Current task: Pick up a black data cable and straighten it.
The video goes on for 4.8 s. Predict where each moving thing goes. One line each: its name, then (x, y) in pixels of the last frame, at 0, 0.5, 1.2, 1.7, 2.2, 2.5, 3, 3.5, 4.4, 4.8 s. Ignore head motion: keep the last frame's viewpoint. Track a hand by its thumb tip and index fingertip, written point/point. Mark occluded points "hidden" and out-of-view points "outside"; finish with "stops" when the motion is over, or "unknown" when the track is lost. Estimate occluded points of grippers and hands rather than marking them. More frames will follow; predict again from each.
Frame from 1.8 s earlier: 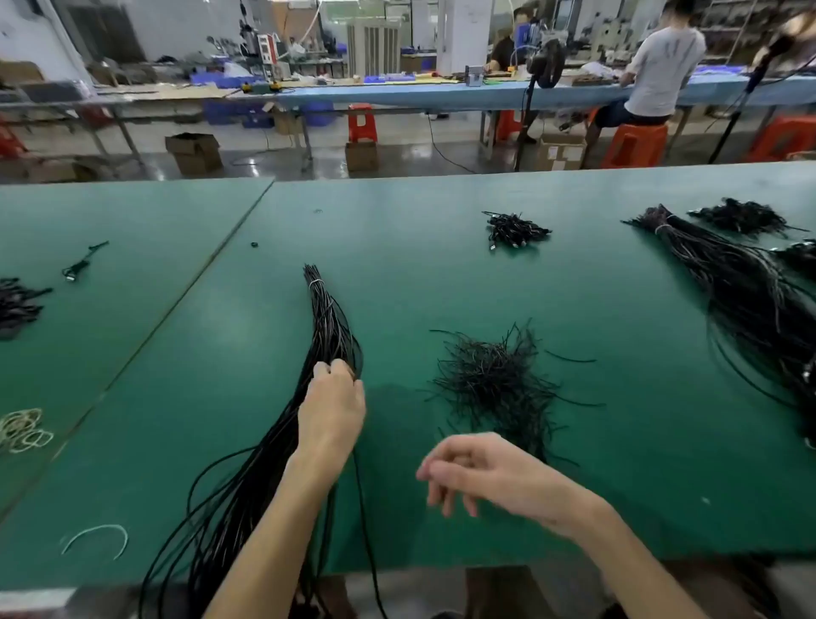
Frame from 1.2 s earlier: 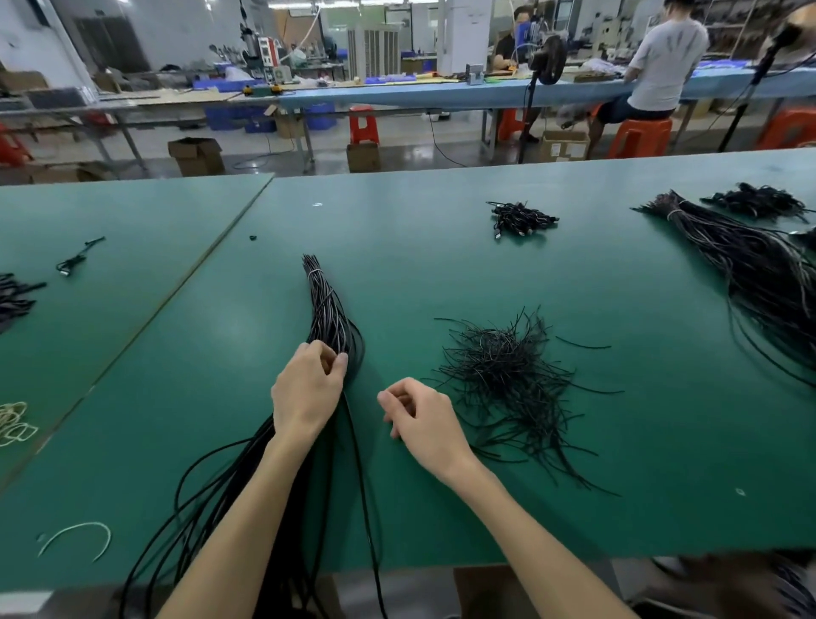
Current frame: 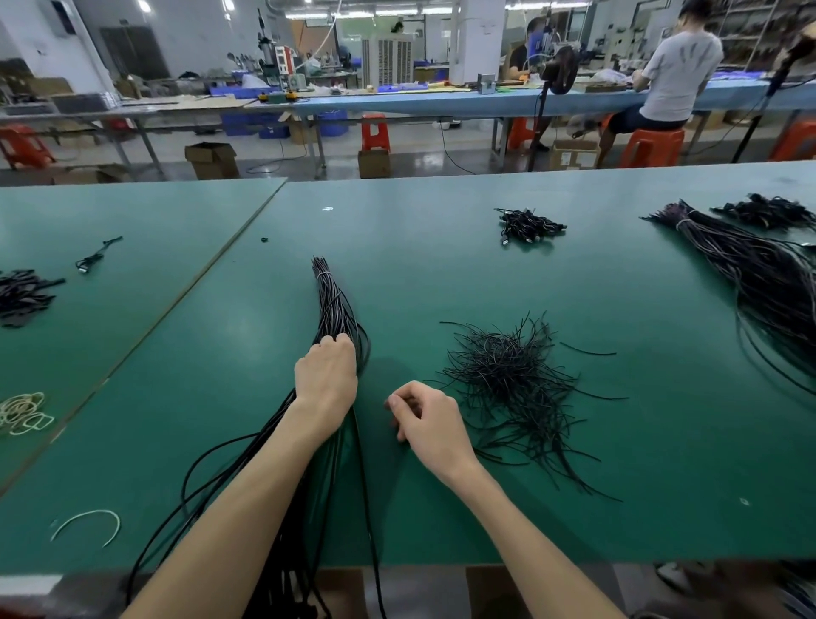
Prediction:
black USB data cable: hidden (393, 367) (433, 385) (425, 336) (409, 312) (416, 312) (475, 363) (469, 357) (460, 329) (475, 343)
left hand: (346, 361)/(339, 352) (392, 374)/(387, 386) (387, 383)/(387, 406) (384, 333)/(400, 342) (415, 318)/(425, 324) (406, 329)/(423, 339) (415, 384)/(426, 391) (419, 420)/(424, 447) (373, 343)/(402, 348) (413, 388)/(429, 407)
right hand: (394, 398)/(390, 410) (418, 376)/(399, 387) (444, 372)/(441, 362) (446, 358)/(438, 358) (391, 389)/(394, 412) (403, 389)/(398, 405) (452, 372)/(451, 368) (446, 368)/(449, 365) (424, 370)/(426, 369) (420, 387)/(407, 355)

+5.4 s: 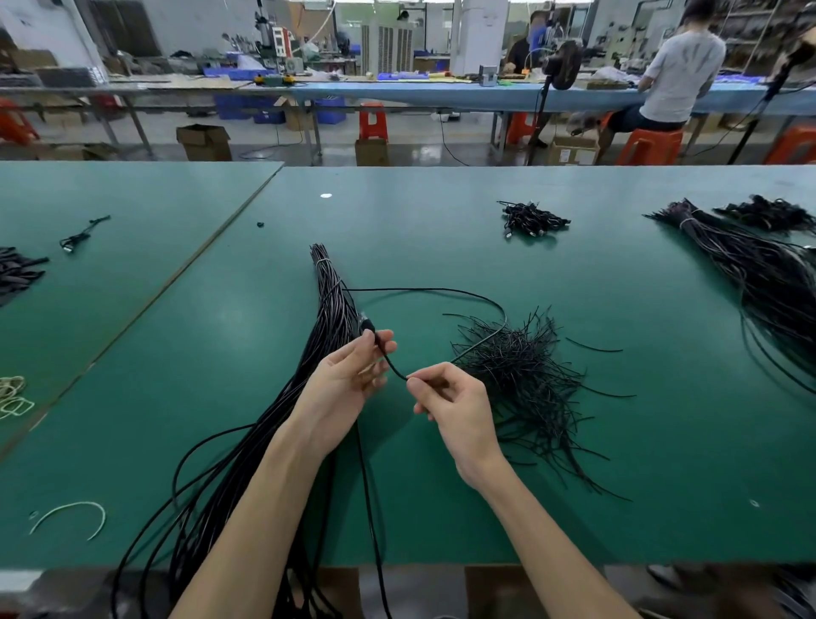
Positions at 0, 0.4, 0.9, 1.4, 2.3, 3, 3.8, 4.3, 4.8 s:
black USB data cable: (474, 347) (467, 350) (464, 354) (459, 352) (445, 361) (424, 359) (410, 384) (387, 383) (394, 390)
left hand: (372, 334)/(390, 336) (350, 322)/(363, 338) (335, 316)/(362, 329) (353, 329)/(363, 335) (426, 376)/(425, 418) (401, 350)/(422, 353) (385, 336)/(421, 345) (343, 329)/(341, 337) (371, 329)/(359, 369)
right hand: (410, 383)/(412, 385) (395, 388)/(391, 390) (392, 392)/(400, 403) (387, 397)/(400, 413) (431, 387)/(406, 357) (425, 386)/(406, 341) (404, 378)/(393, 376) (393, 383)/(394, 403) (412, 385)/(406, 397)

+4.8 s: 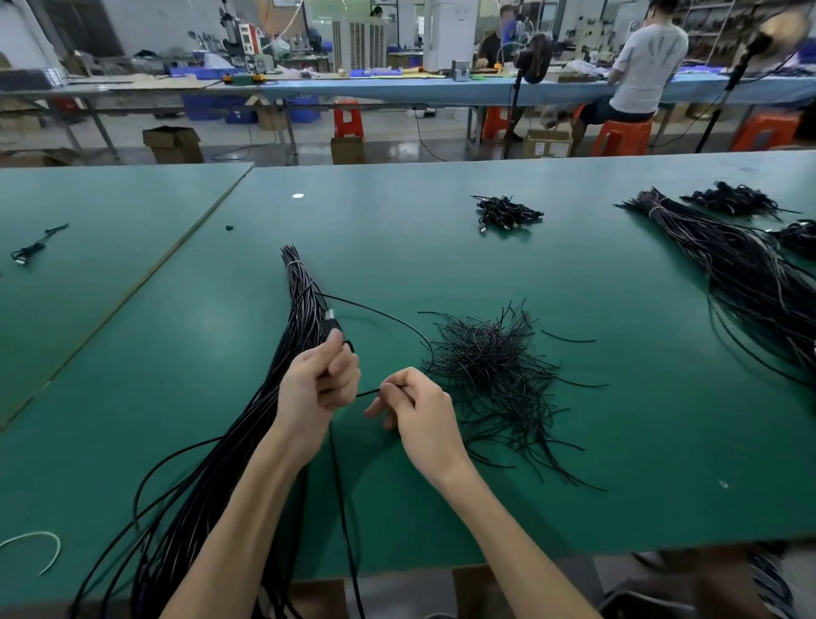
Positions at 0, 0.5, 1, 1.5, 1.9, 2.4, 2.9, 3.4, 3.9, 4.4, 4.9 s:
black USB data cable: (367, 392) (392, 383) (389, 371) (378, 370) (373, 376) (372, 371) (361, 367) (397, 366) (361, 364) (359, 365) (347, 361)
left hand: (340, 331)/(329, 373) (383, 363)/(364, 409) (380, 369)/(388, 385) (375, 345)/(404, 366) (364, 341)/(402, 366) (362, 342)/(398, 352) (322, 326)/(331, 348) (395, 367)/(399, 410) (352, 343)/(383, 349) (343, 338)/(367, 336) (323, 342)/(316, 347)
right hand: (387, 385)/(381, 398) (404, 377)/(398, 355) (410, 367)/(412, 350) (402, 369)/(405, 363) (394, 372)/(397, 368) (396, 371)/(397, 366) (393, 371)/(385, 376) (419, 363)/(429, 316) (392, 369)/(380, 362) (381, 373)/(373, 383) (389, 374)/(385, 361)

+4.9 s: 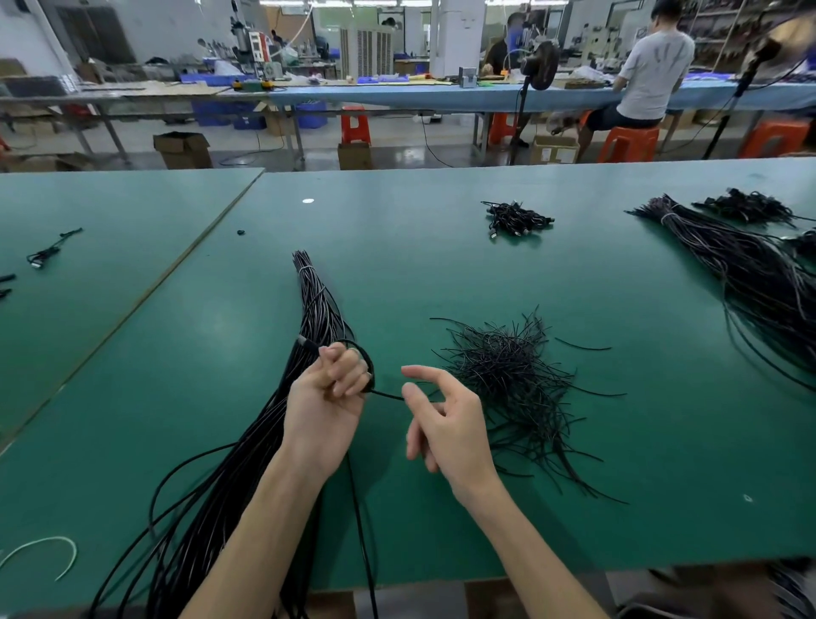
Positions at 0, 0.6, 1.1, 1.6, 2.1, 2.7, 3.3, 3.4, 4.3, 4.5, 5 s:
black USB data cable: (366, 370) (396, 373) (405, 379) (401, 381) (399, 381) (399, 376) (400, 381) (399, 379) (397, 375) (413, 385) (402, 377)
black twist tie: hidden hidden hidden hidden hidden hidden hidden hidden hidden (444, 365) (413, 368)
left hand: (341, 350)/(336, 356) (387, 353)/(384, 382) (393, 360)/(403, 388) (394, 361)/(406, 385) (395, 369)/(410, 379) (407, 379)/(415, 387) (407, 375)/(414, 391) (403, 370)/(412, 385) (397, 365)/(405, 369) (417, 380)/(422, 379) (411, 377)/(419, 378)
right hand: (409, 384)/(405, 371) (413, 381)/(399, 359) (429, 379)/(417, 358) (418, 378)/(412, 354) (408, 398)/(411, 357) (418, 396)/(413, 358) (403, 394)/(417, 352) (399, 392)/(412, 359) (484, 361)/(487, 369) (450, 367)/(451, 375) (418, 392)/(421, 399)

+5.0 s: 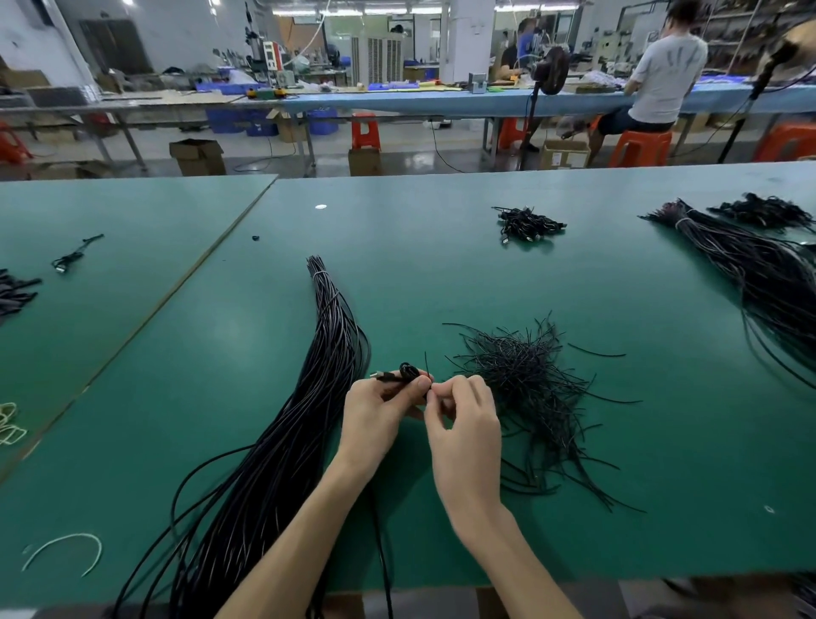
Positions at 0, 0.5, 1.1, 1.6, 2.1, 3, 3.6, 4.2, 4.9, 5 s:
black USB data cable: (416, 382) (416, 384) (425, 390) (434, 399) (439, 399) (426, 395) (424, 390) stops
black twist tie: (427, 373) (428, 372) (428, 393) (434, 399) (437, 400) (426, 397) (427, 395) (429, 397) hidden hidden
left hand: (425, 381)/(432, 382) (421, 374)/(430, 386) (430, 383)/(436, 392) (436, 389)/(436, 388) (439, 393)/(439, 388) (420, 391)/(430, 394) (427, 386)/(429, 386) (420, 394)/(422, 400) (406, 395)/(428, 387) (410, 393)/(427, 404)
right hand: (431, 396)/(435, 403) (423, 392)/(423, 395) (420, 409)/(435, 369) (416, 410)/(424, 385) (421, 407)/(431, 412) (419, 409)/(415, 402) (436, 397)/(427, 410) (439, 399)/(427, 417) (417, 405)/(440, 364) (428, 400)/(442, 365)

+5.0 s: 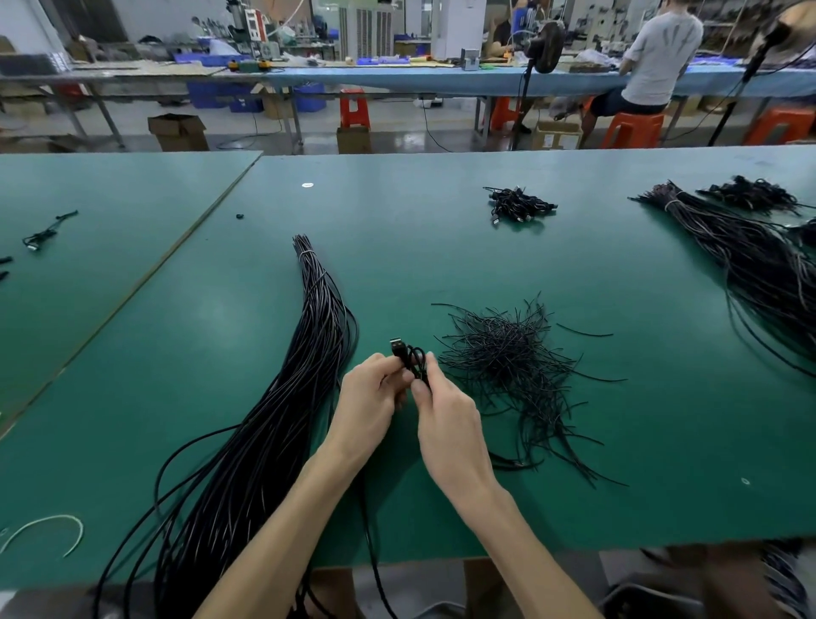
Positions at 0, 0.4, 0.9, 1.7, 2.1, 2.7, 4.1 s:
black USB data cable: (417, 365) (419, 362) (419, 361) (419, 354) (423, 362) (419, 357) (394, 358)
black twist tie: hidden hidden hidden (421, 368) (419, 365) (414, 362) (390, 358)
left hand: (399, 373)/(416, 383) (415, 366)/(415, 390) (416, 375)/(417, 390) (418, 368)/(411, 390) (413, 358)/(399, 383) (410, 361)/(390, 384) (397, 347)/(386, 369)
right hand: (417, 379)/(432, 345) (432, 376)/(439, 346) (436, 373)/(438, 347) (432, 375)/(431, 335) (419, 375)/(430, 332) (440, 368)/(434, 364) (447, 360)/(415, 386)

